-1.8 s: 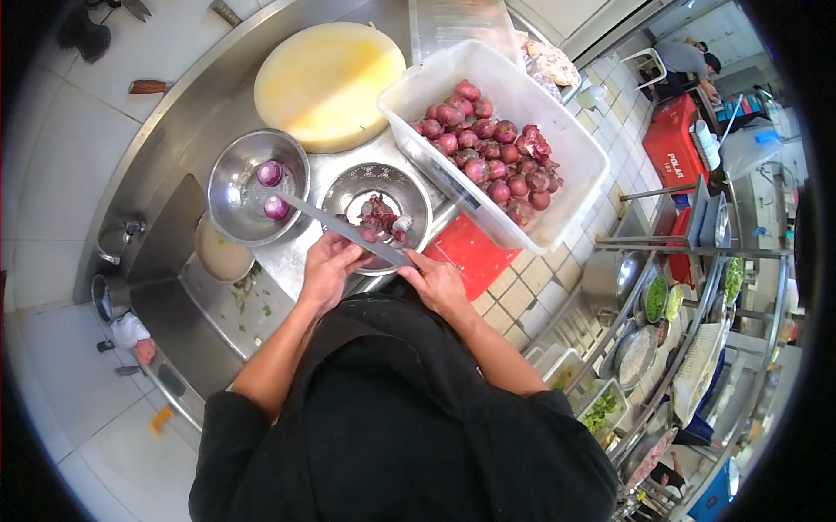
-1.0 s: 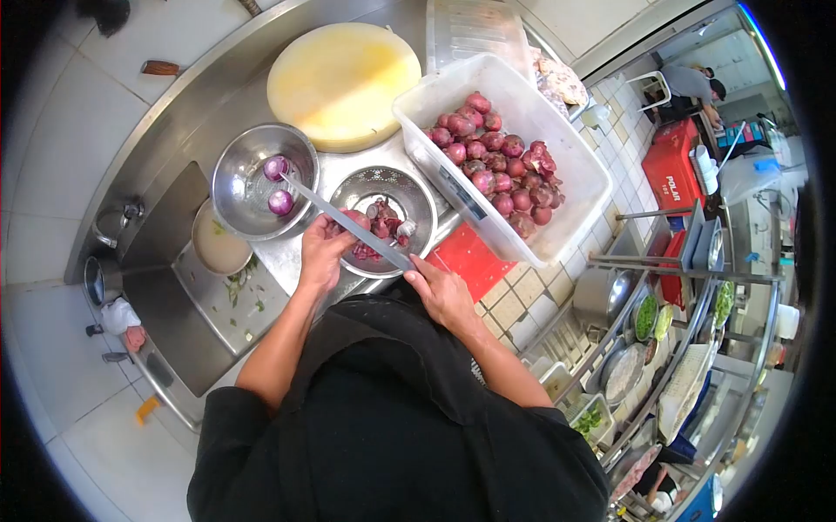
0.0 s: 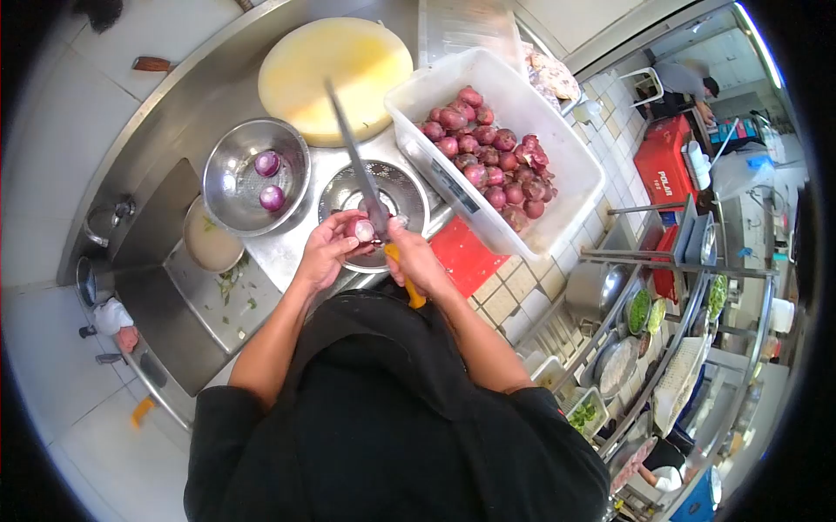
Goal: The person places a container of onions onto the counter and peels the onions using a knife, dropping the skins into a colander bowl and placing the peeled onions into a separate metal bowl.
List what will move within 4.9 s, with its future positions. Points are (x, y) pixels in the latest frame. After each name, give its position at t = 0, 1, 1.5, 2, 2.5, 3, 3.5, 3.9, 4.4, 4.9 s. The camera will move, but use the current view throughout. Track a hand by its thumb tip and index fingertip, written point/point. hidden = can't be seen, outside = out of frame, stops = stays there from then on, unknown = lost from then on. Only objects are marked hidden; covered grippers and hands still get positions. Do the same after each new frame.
long knife with yellow handle: (370, 196) (338, 191) (321, 204) (328, 185) (360, 176) (333, 188) (335, 189) (370, 181) (339, 190) (349, 183)
red onion: (359, 231) (344, 223) (349, 227) (354, 233) (355, 233) (346, 223) (355, 230) (355, 231) (348, 228) (349, 224)
left hand: (359, 240)/(360, 213) (345, 224)/(352, 212) (354, 228)/(357, 217) (357, 240)/(358, 219) (349, 241)/(356, 215) (350, 226)/(351, 207) (360, 237)/(358, 213) (359, 240)/(360, 214) (362, 241)/(350, 209) (347, 227)/(347, 213)
right hand: (393, 220)/(382, 250) (380, 233)/(385, 208) (376, 238)/(374, 217) (381, 229)/(371, 222) (395, 214)/(392, 244) (381, 236)/(382, 212) (381, 234)/(375, 224) (399, 222)/(390, 218) (381, 233)/(374, 223) (387, 230)/(381, 218)

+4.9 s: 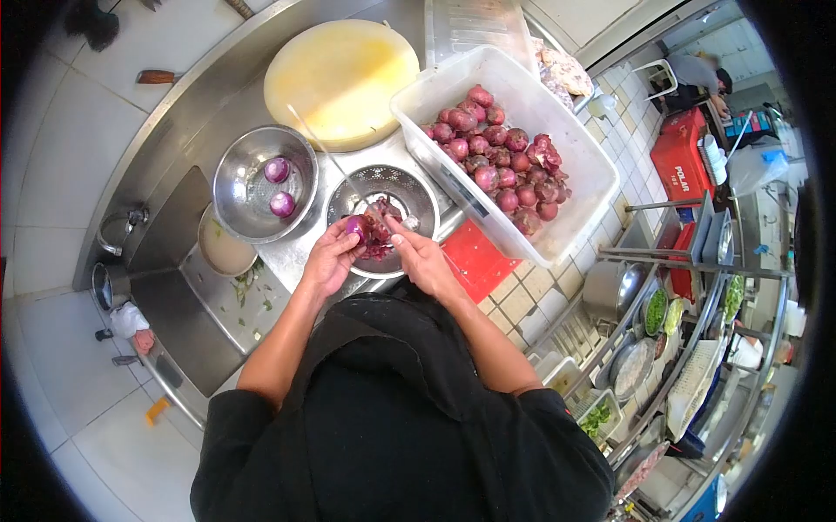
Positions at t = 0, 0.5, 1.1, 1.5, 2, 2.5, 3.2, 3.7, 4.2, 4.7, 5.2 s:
long knife with yellow handle: (355, 191) (326, 216) (342, 208) (329, 217) (357, 192) (329, 214) (389, 176) (341, 195) (395, 225) (404, 201) (428, 225)
red onion: (358, 231) (359, 233) (359, 236) (359, 239) (359, 238) (353, 237) (357, 236) (368, 238) (275, 200) (258, 187) (258, 187)
left hand: (355, 234)/(356, 219) (358, 235)/(359, 223) (360, 244)/(364, 222) (366, 246)/(365, 226) (366, 252)/(365, 221) (371, 248)/(359, 222) (363, 251)/(359, 218) (364, 243)/(364, 221) (294, 208)/(280, 185) (372, 107)/(369, 89) (485, 121)/(489, 109)
right hand: (395, 237)/(389, 224) (380, 253)/(378, 229) (393, 247)/(391, 223) (382, 255)/(380, 231) (395, 236)/(400, 216) (380, 251)/(380, 230) (409, 223)/(401, 218) (392, 243)/(382, 227) (394, 249)/(400, 221) (430, 260)/(433, 236) (447, 262)/(441, 240)

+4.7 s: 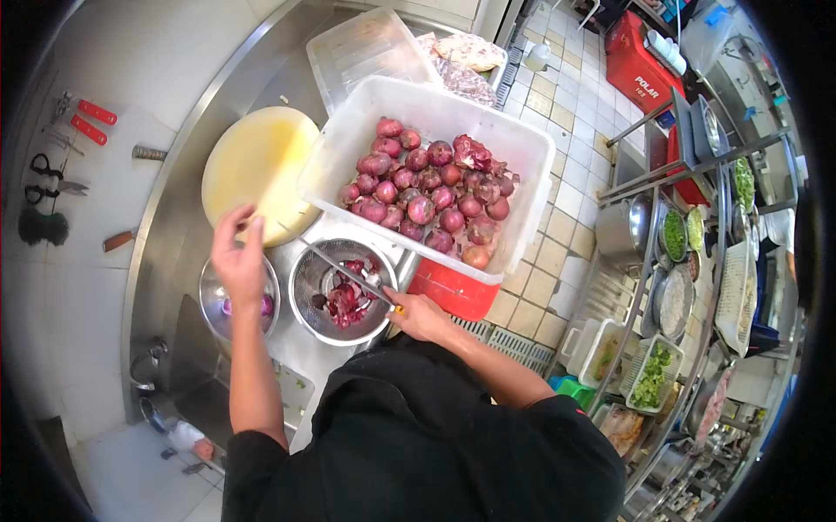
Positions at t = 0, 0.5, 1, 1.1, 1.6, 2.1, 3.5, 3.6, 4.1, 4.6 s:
long knife with yellow handle: (346, 271) (376, 284) (328, 266) (309, 302) (294, 339) (301, 334) (302, 332) (306, 332) (300, 322) (301, 314)
red onion: hidden (384, 152) (301, 301) (304, 316) (312, 329) (318, 331) (299, 324) (302, 324) (321, 326) (317, 323)
left hand: (261, 222)/(252, 206) (389, 159)/(392, 143) (299, 305)/(291, 274) (310, 315)/(300, 288) (318, 336)/(313, 318) (321, 338)/(315, 321) (302, 328)/(298, 312) (304, 327)/(300, 312) (327, 333)/(320, 314) (321, 328)/(307, 307)
right hand: (390, 315)/(388, 289) (405, 311)/(397, 290) (377, 316)/(374, 285) (353, 329)/(357, 297) (346, 357)/(346, 324) (346, 353)/(352, 322) (355, 354)/(361, 330) (358, 355)/(364, 331) (351, 350)/(362, 329) (346, 345)/(355, 327)

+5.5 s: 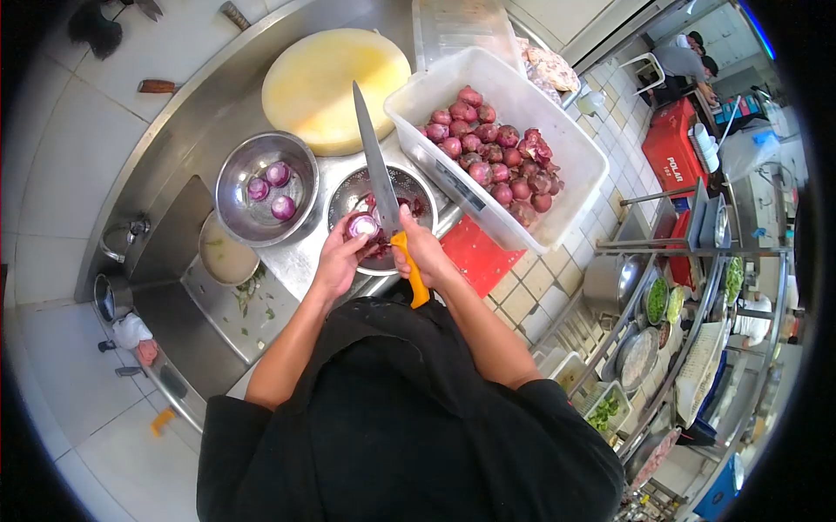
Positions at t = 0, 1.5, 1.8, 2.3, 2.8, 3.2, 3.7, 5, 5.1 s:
long knife with yellow handle: (384, 193) (346, 208) (354, 194) (366, 184) (369, 178) (347, 194) (312, 230) (334, 198) (335, 192)
red onion: (362, 228) (358, 241) (359, 240) (360, 255) (360, 259) (345, 241) (344, 237) (346, 237) (351, 238)
left hand: (364, 238)/(359, 213) (368, 248)/(361, 221) (372, 248)/(357, 220) (349, 259)/(362, 232) (353, 253)/(367, 236) (332, 232)/(348, 225) (336, 237)/(350, 226) (359, 246)/(353, 215) (359, 250)/(353, 217)
right hand: (406, 206)/(400, 247) (388, 244)/(377, 234) (393, 237)/(381, 245) (395, 221)/(398, 250) (397, 214)/(395, 235) (391, 238)/(387, 228) (362, 260)/(363, 232) (377, 240)/(371, 231) (379, 234)/(373, 229)

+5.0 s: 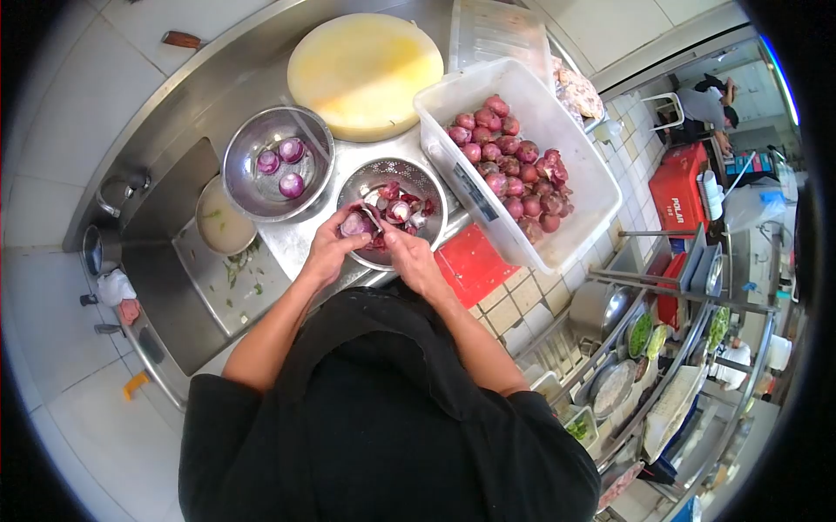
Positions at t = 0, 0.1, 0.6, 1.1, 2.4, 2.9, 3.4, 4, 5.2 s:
long knife with yellow handle: (350, 185) (352, 179) (373, 187) (396, 187) (505, 179) (597, 208) (601, 211) (606, 220) (612, 217)
red onion: (355, 227) (360, 229) (356, 240) (351, 229) (285, 156) hidden hidden hidden hidden
red onion: hidden hidden hidden hidden hidden hidden hidden (538, 142) (556, 175)
left hand: (368, 238)/(365, 205) (367, 242)/(366, 207) (354, 260)/(367, 218) (361, 249)/(360, 210) (307, 159)/(287, 139) (494, 112)/(491, 101) (534, 141)/(531, 129) (542, 150)/(537, 137) (555, 174)/(556, 168)
right hand: (387, 235)/(381, 224) (391, 230)/(384, 222) (400, 222)/(394, 218) (400, 232)/(404, 218) (487, 256)/(494, 233) (574, 265)/(581, 252) (576, 266)/(575, 254) (577, 262)/(579, 246) (576, 261)/(574, 253)

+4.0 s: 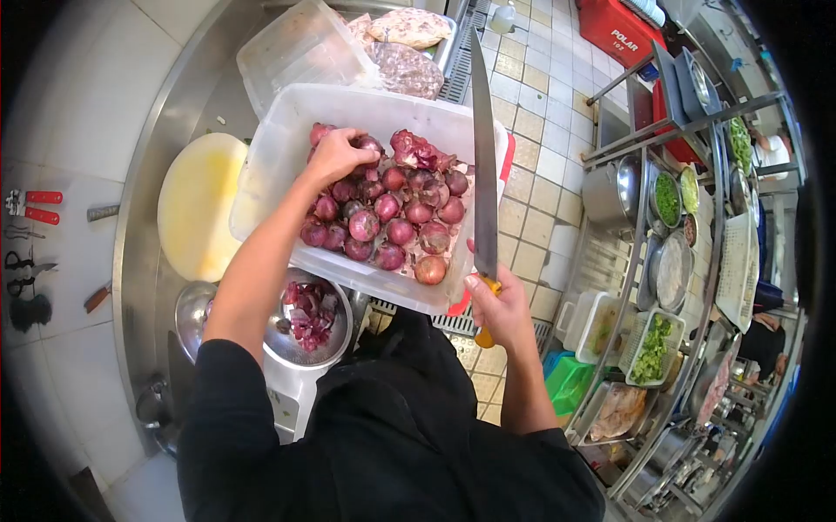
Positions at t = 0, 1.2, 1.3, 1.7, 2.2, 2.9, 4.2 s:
long knife with yellow handle: (486, 189) (486, 185) (477, 188) (304, 300) (268, 356) (253, 343) (243, 332)
red onion: (367, 147) (398, 178) (375, 176) (277, 316) (262, 353) (264, 358) (284, 342)
left hand: (374, 155)/(368, 139) (392, 181)/(396, 167) (363, 174)/(384, 161) (277, 327)/(270, 281) (271, 360)/(255, 333) (280, 364)/(264, 343) (299, 353)/(273, 330)
right hand: (466, 281)/(470, 248) (465, 280)/(465, 263) (461, 286)/(465, 256) (353, 357)/(353, 316) (318, 384)/(321, 355) (297, 375)/(306, 350) (273, 346)/(295, 360)

